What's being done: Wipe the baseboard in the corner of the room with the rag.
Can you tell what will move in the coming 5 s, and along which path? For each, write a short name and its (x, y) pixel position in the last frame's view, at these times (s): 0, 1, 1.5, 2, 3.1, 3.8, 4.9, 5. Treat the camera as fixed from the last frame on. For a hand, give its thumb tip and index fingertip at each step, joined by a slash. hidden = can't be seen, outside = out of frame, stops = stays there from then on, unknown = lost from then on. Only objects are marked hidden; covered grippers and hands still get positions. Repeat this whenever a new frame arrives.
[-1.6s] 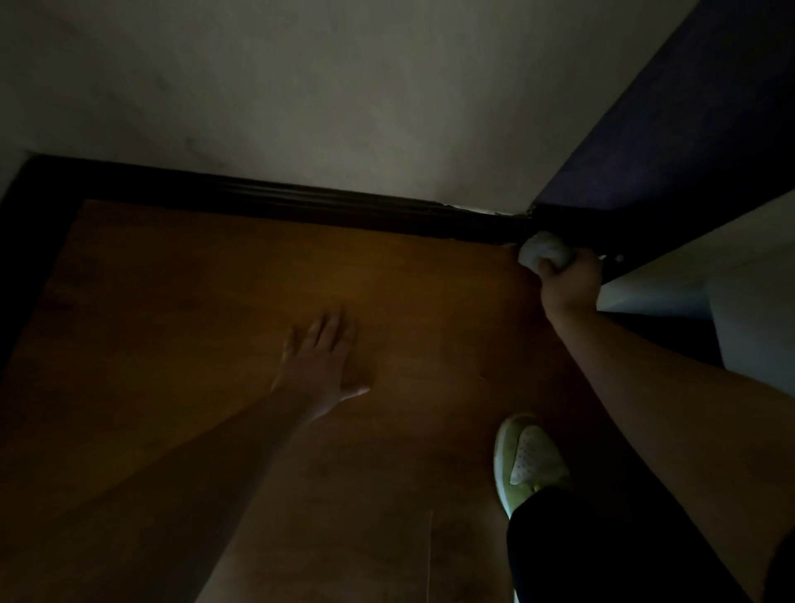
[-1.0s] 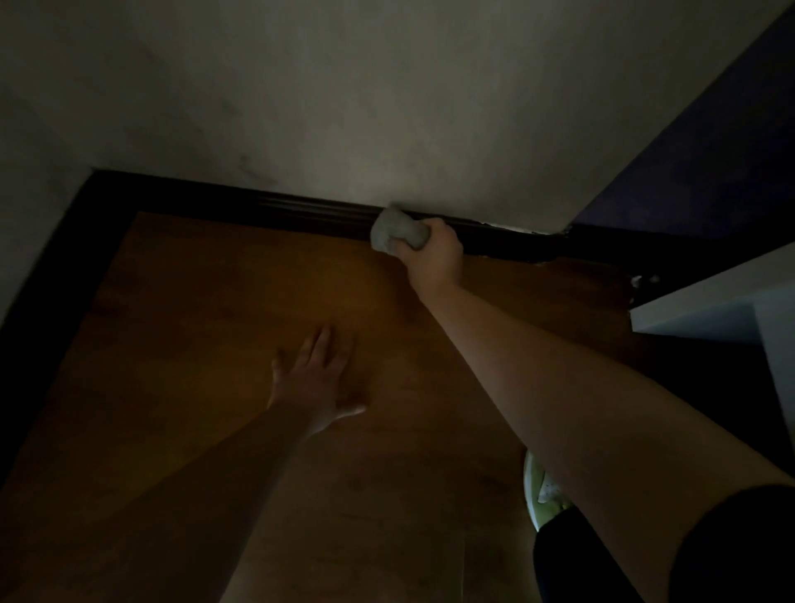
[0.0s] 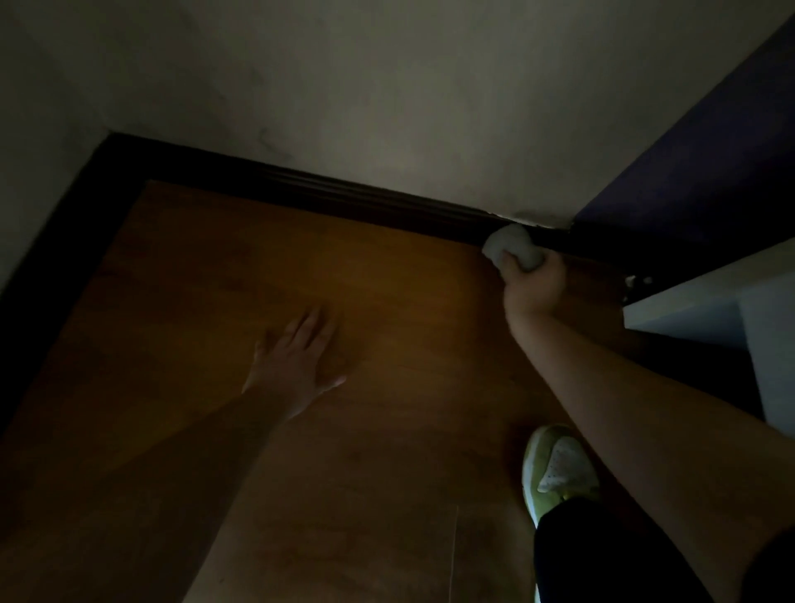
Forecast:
gray rag: (511, 246) (112, 168) (132, 165) (211, 184) (472, 237) (584, 257) (229, 183) (209, 180)
left hand: (347, 370)/(333, 310) (250, 396)/(176, 326) (248, 401)/(171, 329) (244, 393)/(175, 327) (385, 357)/(362, 296) (413, 370)/(400, 307) (219, 383)/(165, 331) (221, 384)/(166, 329)
right hand: (503, 256)/(525, 251) (115, 175)/(129, 156) (130, 164)/(167, 163) (211, 182)/(232, 182) (469, 239)/(485, 235) (578, 258)/(602, 262) (229, 190)/(244, 171) (208, 189)/(222, 167)

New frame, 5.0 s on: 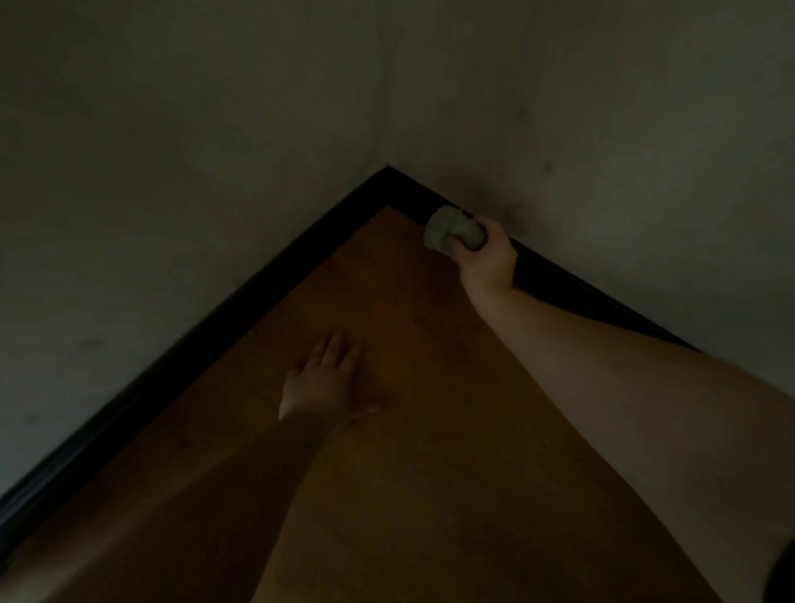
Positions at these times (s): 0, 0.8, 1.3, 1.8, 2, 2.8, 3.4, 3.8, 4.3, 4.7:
gray rag: (452, 230) (432, 209) (421, 198) (414, 184) (442, 208) (517, 258) (646, 332) (694, 370) (664, 338) (776, 408)

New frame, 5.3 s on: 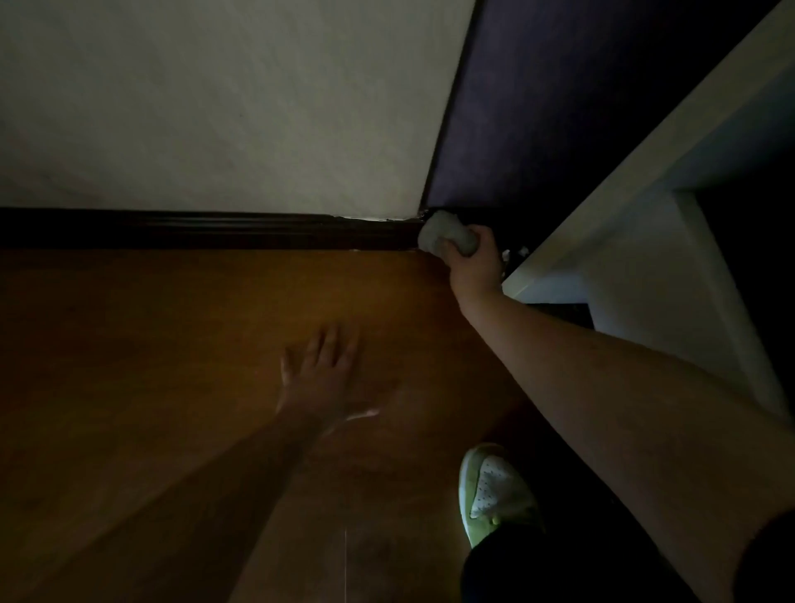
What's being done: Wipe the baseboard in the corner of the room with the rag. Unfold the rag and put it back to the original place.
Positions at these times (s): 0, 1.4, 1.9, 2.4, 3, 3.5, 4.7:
gray rag: (445, 234) (457, 229) (470, 244) (465, 234) (447, 230) (476, 198) (490, 197)
right hand: (442, 240)/(458, 229) (454, 242)/(468, 228) (463, 255)/(479, 238) (414, 257)/(410, 269) (439, 238)/(446, 215) (489, 226)/(469, 123) (515, 234)/(489, 160)

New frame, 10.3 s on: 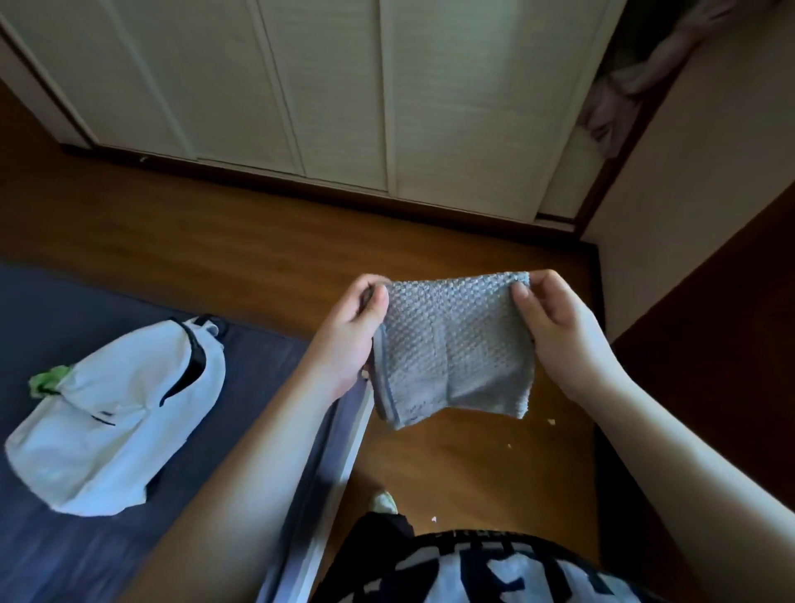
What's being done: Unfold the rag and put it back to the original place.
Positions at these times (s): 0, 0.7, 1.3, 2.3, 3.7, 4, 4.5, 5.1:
gray rag: (451, 346) (439, 208) (417, 156) (250, 74) (59, 58) (30, 48) outside outside
left hand: (387, 285)/(397, 292) (419, 203)/(414, 188) (397, 158)/(387, 152) (247, 79)/(245, 75) (37, 65)/(24, 51) (9, 55)/outside outside outside
right hand: (515, 282)/(508, 290) (484, 175)/(462, 179) (442, 140)/(436, 135) (253, 59)/(244, 69) (50, 45)/(54, 47) (27, 34)/(27, 33) outside outside

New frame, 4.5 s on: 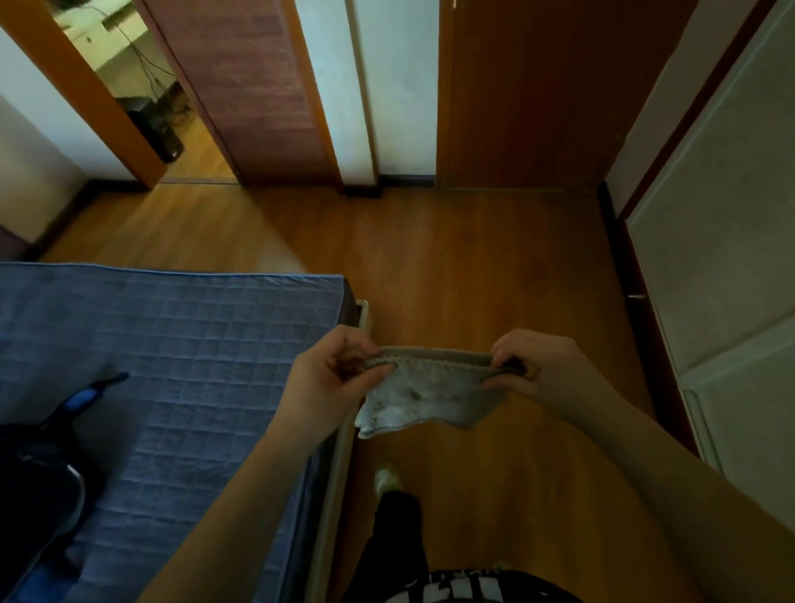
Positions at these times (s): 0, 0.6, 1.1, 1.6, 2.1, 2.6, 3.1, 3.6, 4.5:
gray rag: (430, 389) (380, 206) (432, 97) (372, 59) (334, 35) (303, 29) (216, 53) (168, 60) (79, 71)
left hand: (390, 365)/(377, 351) (348, 200)/(333, 192) (396, 106)/(396, 110) (341, 38)/(349, 48) (317, 7)/(324, 31) (277, 25)/(281, 33) (205, 47)/(197, 55) (147, 67)/(136, 59) (67, 81)/(44, 79)
right hand: (488, 381)/(494, 371) (422, 183)/(434, 189) (454, 67)/(448, 58) (391, 12)/(384, 21) (352, 15)/(345, 18) outside/(299, 14) (220, 35)/(216, 50) (177, 48)/(168, 49) (87, 63)/(67, 51)

